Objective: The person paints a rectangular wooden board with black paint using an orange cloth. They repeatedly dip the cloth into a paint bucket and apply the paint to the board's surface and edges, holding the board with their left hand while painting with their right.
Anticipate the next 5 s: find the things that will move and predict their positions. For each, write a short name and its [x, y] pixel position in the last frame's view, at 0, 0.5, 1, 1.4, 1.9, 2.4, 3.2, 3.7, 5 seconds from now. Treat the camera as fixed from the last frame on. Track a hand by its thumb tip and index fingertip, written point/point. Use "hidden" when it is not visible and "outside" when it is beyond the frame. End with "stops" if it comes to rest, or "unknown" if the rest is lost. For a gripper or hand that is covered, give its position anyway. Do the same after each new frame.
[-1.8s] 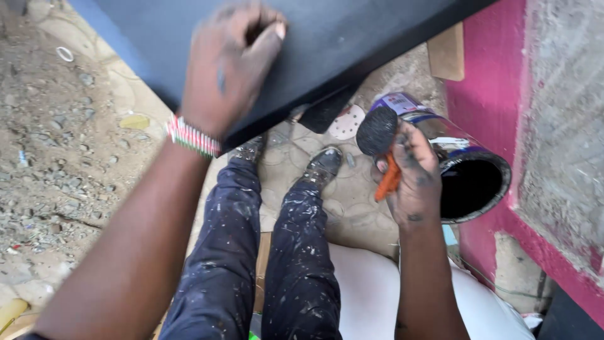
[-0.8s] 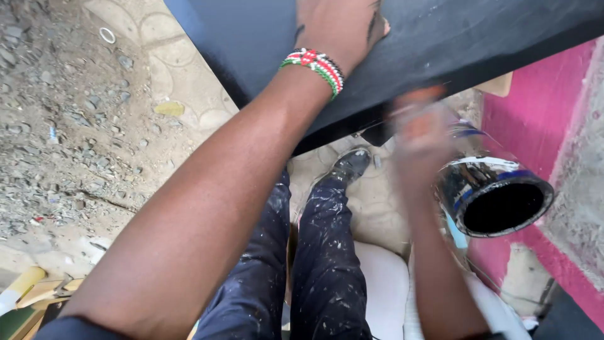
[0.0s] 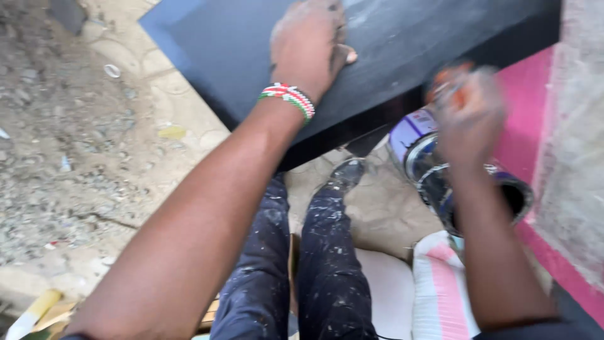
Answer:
orange cloth pad with black paint: [451, 87] [314, 147] [529, 33] [549, 20] [575, 2] [512, 103] [460, 186] [444, 187] [488, 190]
left hand: [350, 54]/[335, 31] [355, 52]/[338, 22] [345, 62]/[327, 44] [347, 56]/[329, 39] [348, 65]/[327, 54] [347, 57]/[328, 40] [426, 229]/[425, 217] [437, 210]/[441, 193] [403, 171]/[407, 154]
right hand: [452, 86]/[444, 85] [314, 161]/[315, 174] [536, 25]/[533, 17] [258, 187]/[263, 190] outside/[571, 5] [238, 182]/[239, 187] [464, 184]/[471, 176] [457, 178]/[455, 170] [500, 181]/[491, 172]

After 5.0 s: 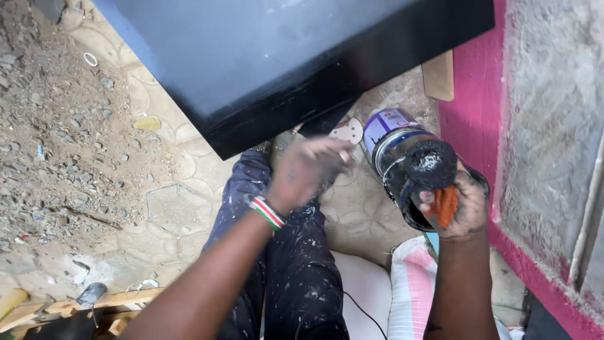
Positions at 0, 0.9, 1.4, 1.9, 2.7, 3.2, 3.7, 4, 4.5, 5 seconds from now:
orange cloth pad with black paint: [436, 178] [249, 101] [337, 59] outside outside [299, 134] [361, 105] [282, 153] [422, 202] [405, 178]
left hand: [348, 152]/[354, 137] outside/[261, 6] outside/[257, 9] outside/[251, 11] outside outside/[250, 9] outside outside/[279, 44] [365, 205]/[368, 204] [377, 206]/[377, 193]
right hand: [446, 168]/[438, 159] [251, 107]/[256, 120] [332, 61]/[330, 64] outside outside [304, 132]/[304, 129] [370, 101]/[369, 101] [292, 145]/[288, 137] [419, 200]/[430, 193] [414, 176]/[414, 171]

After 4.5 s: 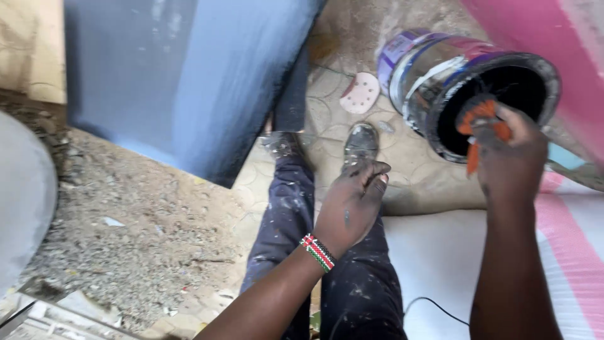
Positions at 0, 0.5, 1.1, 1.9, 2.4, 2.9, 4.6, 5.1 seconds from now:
orange cloth pad with black paint: [479, 125] [457, 103] [473, 133] [417, 79] [203, 21] outside outside outside
left hand: [382, 171]/[389, 167] [402, 163]/[401, 147] [422, 161]/[418, 125] [267, 110]/[282, 99] [169, 35]/[148, 60] [175, 32]/[151, 45] [178, 63]/[153, 55] [175, 56]/[154, 47]
right hand: [474, 125]/[486, 109] [467, 94]/[466, 88] [475, 126]/[474, 108] [429, 65]/[408, 51] [209, 21]/[198, 10] outside outside [189, 166]/[183, 166]

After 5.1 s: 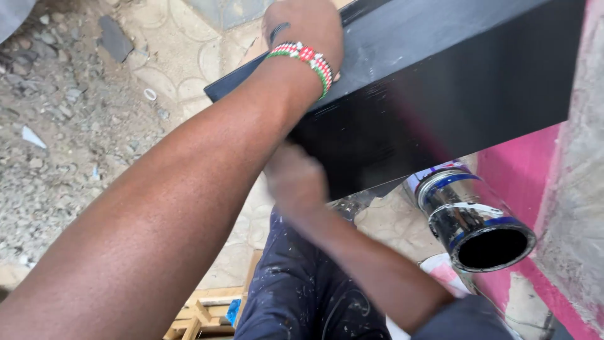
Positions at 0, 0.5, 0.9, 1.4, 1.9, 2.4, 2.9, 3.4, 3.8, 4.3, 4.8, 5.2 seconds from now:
orange cloth pad with black paint: [531, 28] [465, 44] [479, 149] [491, 248] [449, 200] [451, 205] [470, 236] [448, 208] [471, 236] [474, 245] [499, 225] [427, 75]
left hand: [332, 77]/[319, 55] [337, 72]/[313, 48] [342, 48]/[319, 26] [419, 260]/[405, 257] [445, 258]/[441, 238] [448, 254]/[448, 232] [444, 252]/[450, 228] [441, 249]/[447, 225] [448, 250]/[454, 227] [451, 251]/[457, 227] [433, 203]/[437, 192] [319, 22]/[307, 16]
right hand: [277, 167]/[273, 166] [487, 54]/[478, 56] [251, 178]/[250, 173] [494, 254]/[503, 246] [455, 205]/[458, 197] [461, 207]/[457, 201] [478, 234]/[478, 230] [454, 208]/[452, 205] [480, 237]/[473, 226] [486, 238]/[482, 236] [508, 220]/[500, 204] [425, 69]/[436, 53]

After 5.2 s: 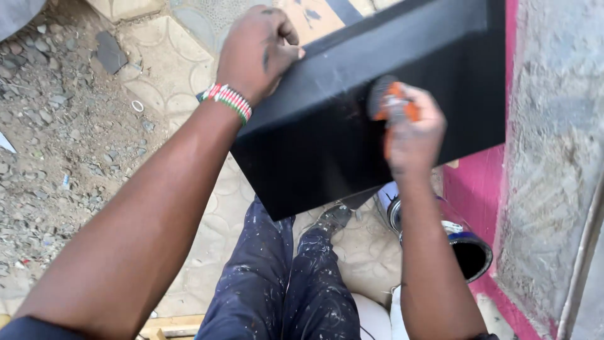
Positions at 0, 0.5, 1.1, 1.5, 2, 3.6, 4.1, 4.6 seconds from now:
orange cloth pad with black paint: [390, 104] [271, 129] [380, 88] [458, 59] [504, 43] [465, 32] [276, 87] outside
left hand: [303, 55]/[293, 50] [304, 69]/[275, 35] [299, 65]/[281, 36] [300, 72]/[269, 15] [299, 74]/[273, 43] [298, 73]/[271, 40] [297, 67]/[270, 37] [300, 76]/[260, 60]
right hand: [388, 98]/[396, 87] [270, 141]/[269, 153] [231, 163]/[233, 169] [458, 58]/[449, 59] [516, 41]/[507, 39] [470, 49]/[464, 35] [276, 96]/[279, 111] outside

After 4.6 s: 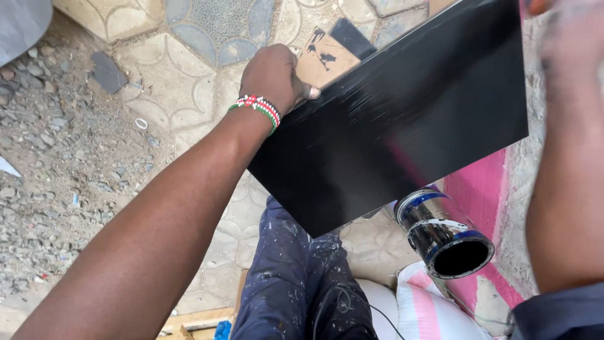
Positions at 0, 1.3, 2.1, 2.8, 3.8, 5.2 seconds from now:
orange cloth pad with black paint: [538, 6] [373, 227] [456, 252] [424, 213] [446, 250] [436, 170]
left hand: [321, 96]/[282, 85] [244, 184]/[283, 181] [408, 257]/[406, 263] [420, 271]/[417, 263] [420, 266]/[420, 238] [295, 239]/[305, 240]
right hand: [520, 3]/[522, 9] [379, 224]/[380, 214] [456, 252]/[464, 244] [430, 215]/[430, 209] [452, 241]/[443, 233] [431, 175]/[426, 173]

